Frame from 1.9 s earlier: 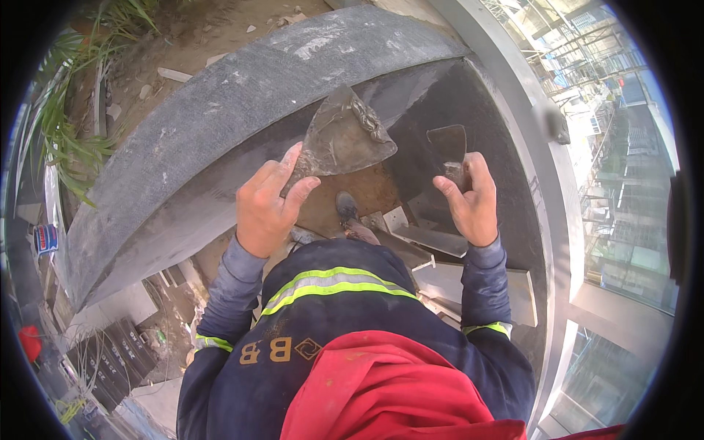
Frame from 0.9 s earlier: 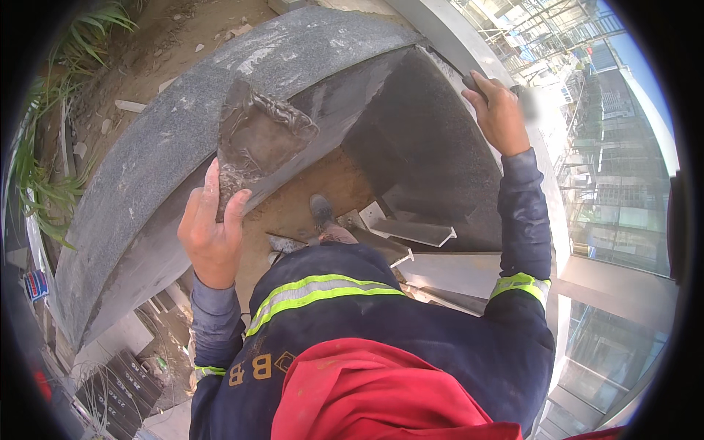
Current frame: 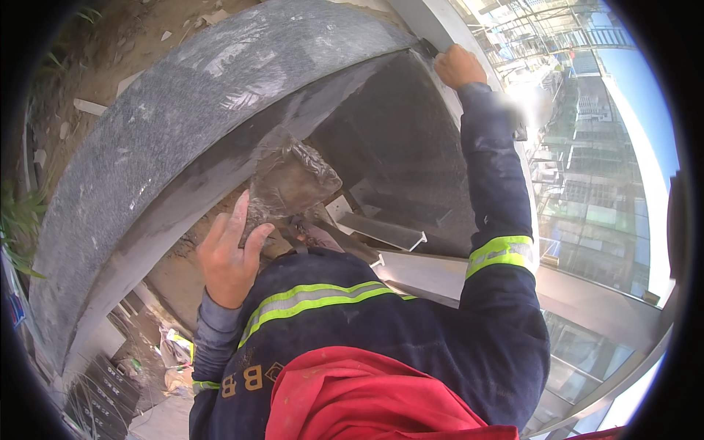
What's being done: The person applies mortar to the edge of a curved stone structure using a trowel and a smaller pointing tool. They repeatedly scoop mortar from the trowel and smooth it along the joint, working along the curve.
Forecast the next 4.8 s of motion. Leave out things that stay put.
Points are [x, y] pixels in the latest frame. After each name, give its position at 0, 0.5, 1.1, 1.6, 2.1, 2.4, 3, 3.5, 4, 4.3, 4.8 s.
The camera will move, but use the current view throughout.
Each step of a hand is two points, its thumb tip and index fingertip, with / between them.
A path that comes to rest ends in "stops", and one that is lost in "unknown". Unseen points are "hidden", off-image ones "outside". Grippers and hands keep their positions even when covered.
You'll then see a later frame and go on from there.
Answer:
wide metal scraper with mortar: [288, 183] [285, 188] [289, 186] [287, 191] [289, 192] [291, 191] [288, 198] [300, 204] [245, 211] [180, 248] [139, 319]
narrow putty knife: [430, 51] [436, 55] [443, 50] [435, 50] [428, 51] [445, 52] [445, 42] [434, 56] [421, 64] [209, 200] [180, 327]
left hand: [262, 228]/[244, 192] [263, 231]/[242, 195] [268, 230]/[247, 193] [262, 235]/[245, 199] [267, 237]/[247, 202] [271, 236]/[251, 199] [268, 241]/[246, 205] [269, 246]/[257, 211] [236, 259]/[211, 230] [193, 299]/[185, 262] [164, 359]/[163, 313]
right hand: [445, 59]/[448, 58] [444, 61]/[447, 59] [453, 61]/[452, 58] [446, 57]/[450, 57] [439, 56]/[442, 53] [452, 57]/[457, 55] [460, 52]/[458, 49] [444, 58]/[448, 63] [450, 98]/[433, 79] [252, 237]/[235, 195] [221, 340]/[196, 313]

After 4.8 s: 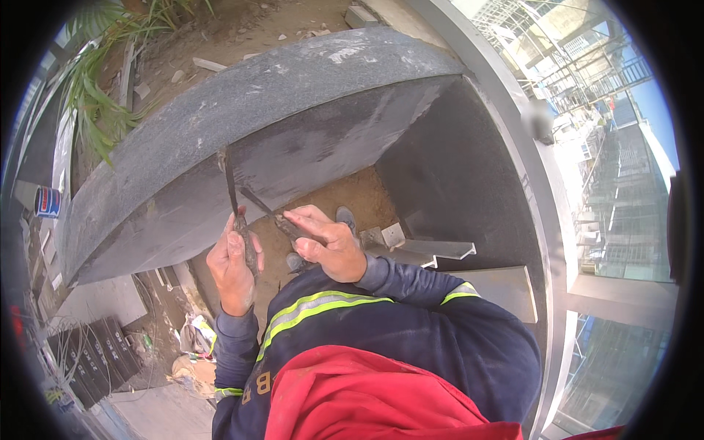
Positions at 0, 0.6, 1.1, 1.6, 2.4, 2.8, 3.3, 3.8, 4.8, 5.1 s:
wide metal scraper with mortar: [232, 192] [216, 210] [179, 393] [121, 354] [69, 323] [63, 314] [63, 300] [63, 292] stops
narrow putty knife: [269, 212] [273, 218] [212, 263] [115, 315] [52, 218] [66, 219] [64, 227] [68, 244] [68, 260] [66, 263]
left hand: [239, 231]/[250, 208] [240, 253]/[228, 238] [203, 396]/[194, 393] [143, 372]/[130, 372] [82, 339]/[77, 343] [73, 324]/[74, 326] [70, 311]/[71, 312] [70, 304]/[70, 304] stops
right hand: [305, 238]/[292, 205] [300, 229]/[280, 211] [235, 261]/[231, 257] [120, 314]/[113, 302] [55, 216]/[56, 207] [67, 216]/[68, 210] [66, 231]/[64, 226] [68, 243]/[64, 238] [69, 261]/[65, 256] [68, 264]/[64, 258]

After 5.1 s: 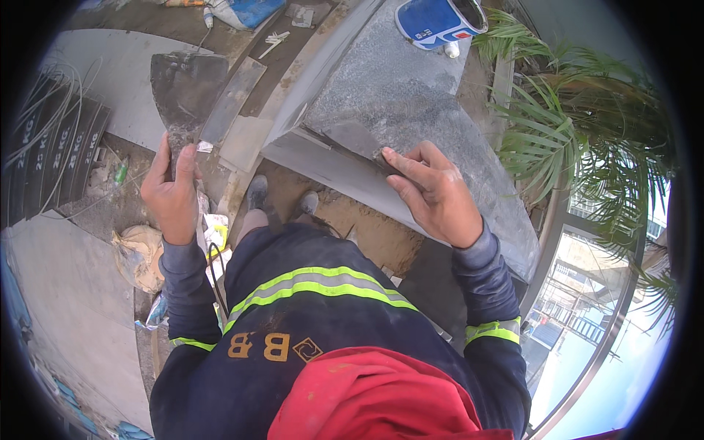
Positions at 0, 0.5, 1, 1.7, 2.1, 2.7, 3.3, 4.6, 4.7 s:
wide metal scraper with mortar: [187, 97] [194, 91] [186, 103] [206, 113] [205, 113] [189, 117] [188, 90] [170, 97] [168, 100]
narrow putty knife: [363, 144] [421, 118] [461, 115] [455, 118] [452, 124] [452, 112] [427, 110] [477, 136] [475, 133]
left hand: [187, 147]/[169, 132] [195, 143]/[178, 126] [195, 153]/[175, 136] [215, 165]/[192, 148] [219, 167]/[192, 149] [202, 167]/[179, 153] [192, 139]/[171, 125] [174, 149]/[155, 136] [172, 152]/[154, 139]
right hand: [393, 175]/[386, 146] [444, 152]/[443, 130] [470, 148]/[467, 129] [469, 144]/[466, 126] [472, 142]/[467, 123] [464, 143]/[459, 124] [442, 150]/[437, 129] [498, 140]/[489, 151] [495, 139]/[487, 151]

